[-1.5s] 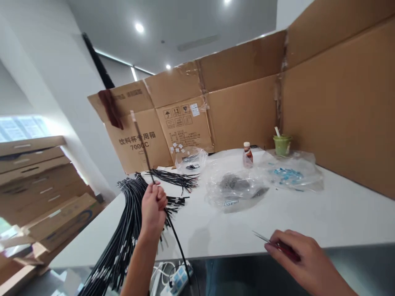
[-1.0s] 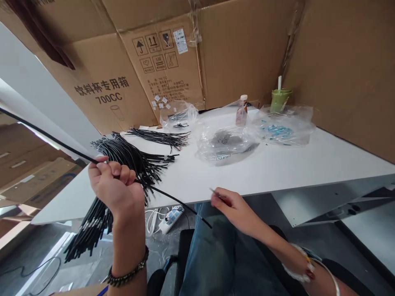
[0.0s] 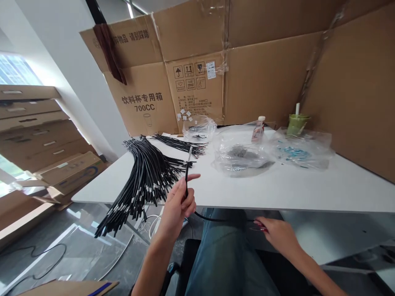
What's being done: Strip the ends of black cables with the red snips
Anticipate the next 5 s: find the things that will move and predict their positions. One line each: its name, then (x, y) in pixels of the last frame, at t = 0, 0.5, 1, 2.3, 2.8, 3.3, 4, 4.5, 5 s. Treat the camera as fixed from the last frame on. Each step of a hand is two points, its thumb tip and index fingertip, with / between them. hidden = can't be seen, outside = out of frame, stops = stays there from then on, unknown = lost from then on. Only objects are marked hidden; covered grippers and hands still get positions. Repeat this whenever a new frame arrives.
black cable: (196, 214) (196, 231) (185, 252) (210, 191) (213, 175) (212, 173) (214, 174) (215, 175) (215, 178)
red snips: (259, 227) (254, 241) (261, 246) (252, 152) (240, 142) (240, 142) (240, 144) stops
left hand: (186, 177)/(196, 187) (195, 188)/(209, 192) (202, 221)/(213, 227) (220, 141)/(221, 149) (228, 141)/(226, 149) (227, 141)/(228, 146) (229, 141)/(229, 149) stops
right hand: (268, 227)/(255, 223) (244, 229)/(235, 221) (231, 214)/(225, 201) (249, 154)/(253, 157) (235, 142)/(244, 147) (236, 142)/(245, 148) (235, 144)/(244, 150) stops

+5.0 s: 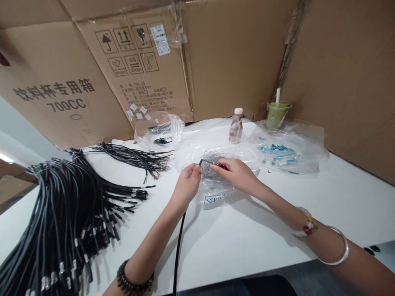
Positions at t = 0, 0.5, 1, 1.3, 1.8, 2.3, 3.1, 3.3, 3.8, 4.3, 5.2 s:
black cable: (179, 243) (173, 245) (170, 252) (171, 253) (170, 258) (169, 254) hidden hidden hidden hidden hidden
red snips: (218, 165) (220, 165) (220, 165) (219, 166) (218, 166) (233, 149) hidden hidden hidden outside hidden
left hand: (202, 162)/(204, 174) (201, 166)/(202, 175) (198, 168)/(202, 174) (198, 169)/(202, 173) (199, 170)/(202, 172) (193, 166)/(198, 177) unknown
right hand: (211, 166)/(226, 174) (213, 165)/(227, 174) (211, 166)/(227, 174) (211, 166)/(227, 174) (211, 167)/(227, 175) (230, 143)/(237, 162) unknown

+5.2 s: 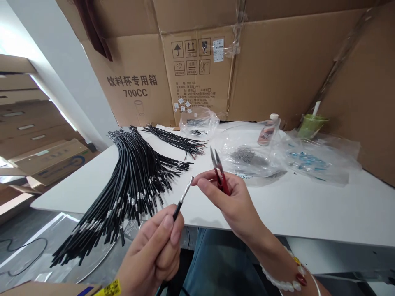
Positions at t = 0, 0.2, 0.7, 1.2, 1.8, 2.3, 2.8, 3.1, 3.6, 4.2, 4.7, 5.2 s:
black cable: (177, 212) (176, 210) (174, 211) (177, 211) (182, 206) (187, 218) (195, 212) (194, 217) (188, 213) stops
red snips: (220, 173) (217, 183) (214, 182) (216, 187) (218, 181) (218, 186) (225, 186) (224, 194) (224, 203) (221, 206) (219, 204) (222, 200)
left hand: (176, 212)/(175, 241) (174, 215)/(179, 239) (172, 221)/(179, 215) (176, 224)/(180, 211) (173, 223)/(180, 205) (188, 218)/(205, 228) (198, 212)/(205, 246) (204, 220)/(203, 247) (188, 214)/(207, 251) (190, 212)/(205, 256) (197, 214)/(213, 220) (191, 215)/(196, 203)
right hand: (193, 183)/(190, 189) (184, 198)/(185, 191) (178, 197)/(188, 199) (185, 196)/(187, 202) (189, 190)/(194, 198) (191, 195)/(192, 203) (195, 194)/(192, 204) (193, 202)/(202, 210) (213, 212)/(210, 196) (211, 215)/(222, 214) (212, 211)/(222, 211) (213, 206)/(225, 209)

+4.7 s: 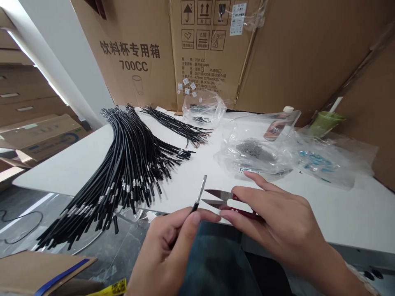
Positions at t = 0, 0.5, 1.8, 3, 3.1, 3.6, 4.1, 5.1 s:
red snips: (233, 204) (235, 200) (236, 197) (236, 195) (236, 195) (232, 201) (232, 207) (227, 209)
left hand: (206, 214)/(223, 221) (196, 213)/(202, 199) (198, 217)/(206, 205) (197, 216)/(205, 206) (196, 216)/(204, 206) (199, 217)/(209, 217) (201, 220)/(215, 228) (203, 216)/(210, 238)
right hand: (225, 213)/(235, 212) (226, 207)/(238, 210) (228, 202)/(244, 210) (228, 201)/(244, 210) (227, 201)/(243, 210) (225, 208)/(236, 210) (227, 213)/(237, 215) (226, 215)/(237, 208)

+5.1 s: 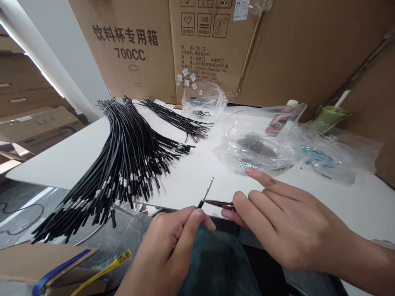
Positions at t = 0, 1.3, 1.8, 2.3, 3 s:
black cable: (200, 206) (218, 229) (220, 239) (210, 224) (204, 210)
red snips: (227, 206) (218, 203) (222, 198) (218, 177) (240, 183)
left hand: (202, 212)/(209, 234) (216, 236)/(225, 256) (223, 244)/(223, 271) (211, 230)/(211, 257) (205, 216)/(207, 237)
right hand: (226, 212)/(238, 204) (228, 217)/(253, 219) (232, 231)/(249, 241) (216, 197)/(217, 211) (214, 218)/(226, 209)

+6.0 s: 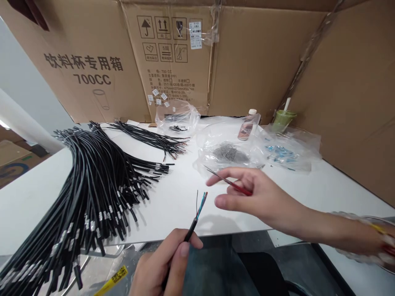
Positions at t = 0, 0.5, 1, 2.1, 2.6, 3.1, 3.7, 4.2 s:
black cable: hidden (187, 239) (181, 232) hidden hidden hidden (206, 209) (205, 203)
red snips: (232, 183) (214, 186) (203, 182) (215, 217) (217, 215) (234, 198) (241, 140) (236, 140)
right hand: (208, 209)/(209, 190) (194, 214)/(195, 211) (184, 199)/(192, 205) (201, 229)/(221, 230) (207, 224)/(228, 228) (228, 202)/(241, 213) (234, 139)/(248, 148) (229, 140)/(242, 148)

